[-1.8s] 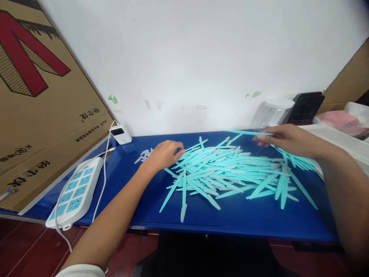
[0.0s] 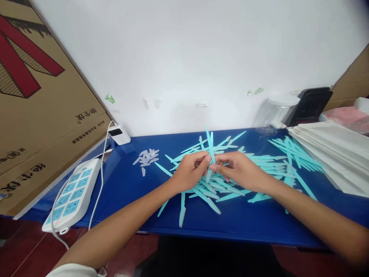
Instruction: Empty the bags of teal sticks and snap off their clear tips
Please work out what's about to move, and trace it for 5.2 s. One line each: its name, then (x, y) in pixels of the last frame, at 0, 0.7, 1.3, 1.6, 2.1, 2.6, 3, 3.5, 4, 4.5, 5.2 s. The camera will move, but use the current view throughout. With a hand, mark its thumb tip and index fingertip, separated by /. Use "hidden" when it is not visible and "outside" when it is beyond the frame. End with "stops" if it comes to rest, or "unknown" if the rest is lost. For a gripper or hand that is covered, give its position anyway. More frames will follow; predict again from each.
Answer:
pair of teal sticks: (210, 151) (224, 142) (218, 145) (222, 143) (227, 148) (214, 160) (213, 162) (213, 159) (216, 159) (213, 159) (212, 156)
left hand: (215, 158)/(211, 171) (221, 166)/(212, 177) (216, 161)/(212, 175) (219, 166)/(212, 173) (216, 162)/(203, 174) (207, 163)/(199, 167) (205, 162)/(198, 166) (206, 159)/(195, 166) (204, 158)/(193, 166) (204, 150)/(196, 162) (202, 148)/(191, 161)
right hand: (209, 168)/(213, 175) (217, 152)/(220, 161) (216, 161)/(217, 159) (216, 159)/(217, 161) (237, 132)/(236, 131) (221, 165)/(219, 163) (223, 168)/(226, 171) (224, 164)/(226, 168) (221, 164)/(231, 172) (217, 165)/(219, 178) (217, 162)/(224, 173)

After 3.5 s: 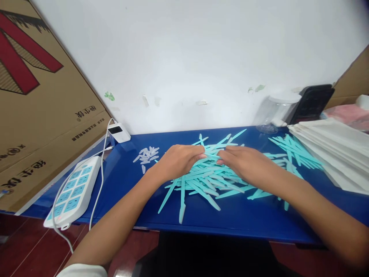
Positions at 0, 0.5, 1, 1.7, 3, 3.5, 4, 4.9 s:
pair of teal sticks: (213, 156) (216, 156) (213, 156) (212, 153) (214, 154) (285, 138) (289, 144) hidden
small clear tips: hidden hidden hidden (199, 144) (202, 147) (163, 140) (156, 150) hidden
left hand: (206, 156)/(195, 163) (204, 156)/(193, 163) (204, 147)/(196, 160) (202, 146)/(191, 158) (202, 144)/(192, 157) (166, 137)/(161, 145) (159, 145)/(150, 152) (184, 150)/(181, 152)
right hand: (224, 162)/(226, 165) (221, 162)/(231, 169) (217, 162)/(219, 175) (217, 159)/(224, 171) (218, 158)/(229, 170) (284, 134)/(297, 142) (281, 136)/(288, 137) (241, 151)/(244, 153)

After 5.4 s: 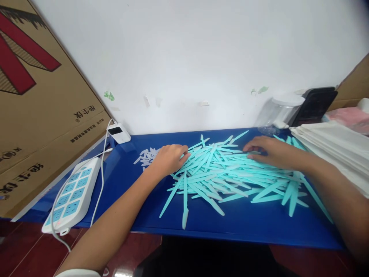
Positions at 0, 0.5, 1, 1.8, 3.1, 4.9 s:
pair of teal sticks: hidden (242, 148) (232, 134) (221, 146) (217, 160) (288, 147)
small clear tips: hidden hidden hidden hidden (208, 159) (159, 152)
left hand: (188, 155)/(184, 156) (191, 157)/(187, 160) (218, 164)/(213, 169) (227, 167)/(216, 182) (205, 160)/(199, 162) (157, 148)/(150, 152)
right hand: (249, 155)/(245, 153) (253, 154)/(259, 155) (229, 145)/(229, 150) (219, 157)/(223, 165) (225, 163)/(221, 162) (279, 141)/(285, 141)

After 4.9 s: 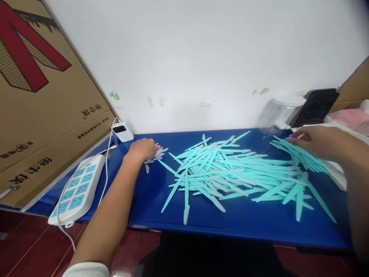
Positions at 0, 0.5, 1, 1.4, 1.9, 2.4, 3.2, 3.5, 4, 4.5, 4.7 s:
pair of teal sticks: hidden hidden (229, 146) (244, 140) (228, 142) (226, 149) (296, 118) (295, 130) (298, 147) hidden hidden
small clear tips: hidden hidden hidden hidden (225, 170) (217, 169) (203, 149) (192, 142) (185, 138) (164, 144) (162, 150)
left hand: (159, 146)/(152, 150) (183, 149)/(181, 149) (198, 159)/(196, 157) (200, 157)/(196, 154) (223, 159)/(221, 162) (223, 161)/(215, 172) (204, 151)/(198, 160) (193, 144)/(187, 152) (187, 140)/(182, 147) (166, 142)/(159, 148) (161, 146)/(153, 153)
right hand: (280, 140)/(286, 141) (234, 150)/(229, 142) (236, 150)/(230, 149) (258, 144)/(255, 146) (226, 152)/(223, 154) (226, 152)/(227, 153) (284, 123)/(295, 126) (293, 133)/(297, 131) (302, 138)/(294, 136) (272, 137)/(276, 138) (246, 139)/(252, 142)

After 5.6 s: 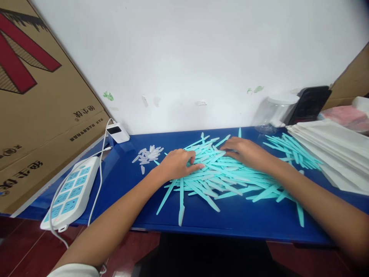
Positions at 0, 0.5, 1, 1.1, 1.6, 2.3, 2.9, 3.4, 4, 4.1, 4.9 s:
pair of teal sticks: hidden hidden (218, 155) (223, 150) (198, 146) (228, 150) (271, 118) (302, 141) hidden hidden hidden
small clear tips: hidden hidden hidden hidden hidden (219, 171) (213, 162) (201, 154) (172, 140) (165, 141) (158, 148)
left hand: (204, 166)/(191, 165) (206, 165)/(200, 158) (206, 161)/(200, 157) (206, 159)/(200, 156) (207, 150)/(208, 158) (226, 171)/(221, 185) (216, 162)/(211, 178) (204, 153)/(201, 166) (172, 142)/(167, 145) (165, 142)/(160, 147) (158, 144)/(150, 147)
right hand: (225, 153)/(218, 151) (217, 160)/(206, 157) (227, 154)/(226, 156) (234, 148)/(232, 149) (206, 163)/(208, 169) (225, 138)/(222, 150) (277, 104)/(264, 118) (297, 144)/(293, 139) (271, 144)/(268, 143) (256, 140)/(256, 141) (232, 135)/(231, 134)

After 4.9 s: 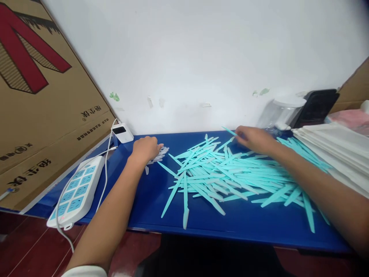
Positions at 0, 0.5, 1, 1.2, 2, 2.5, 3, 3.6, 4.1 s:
pair of teal sticks: (232, 132) (233, 141) (225, 137) (210, 157) (214, 155) (224, 185) (235, 195) (278, 156) (300, 147)
small clear tips: hidden hidden hidden hidden (217, 137) (209, 155) (218, 158) (166, 140) (161, 147)
left hand: (162, 145)/(154, 148) (176, 145)/(171, 144) (197, 141)/(200, 154) (210, 149)/(212, 167) (221, 163)/(216, 171) (213, 152)/(198, 166) (223, 160)/(198, 172) (169, 138)/(159, 149) (163, 142)/(154, 148)
right hand: (236, 138)/(235, 136) (233, 148)/(242, 147) (236, 138)/(233, 137) (227, 148)/(217, 149) (216, 149)/(219, 159) (215, 179)/(233, 184) (222, 189)/(241, 190) (259, 146)/(280, 152) (272, 135)/(287, 135)

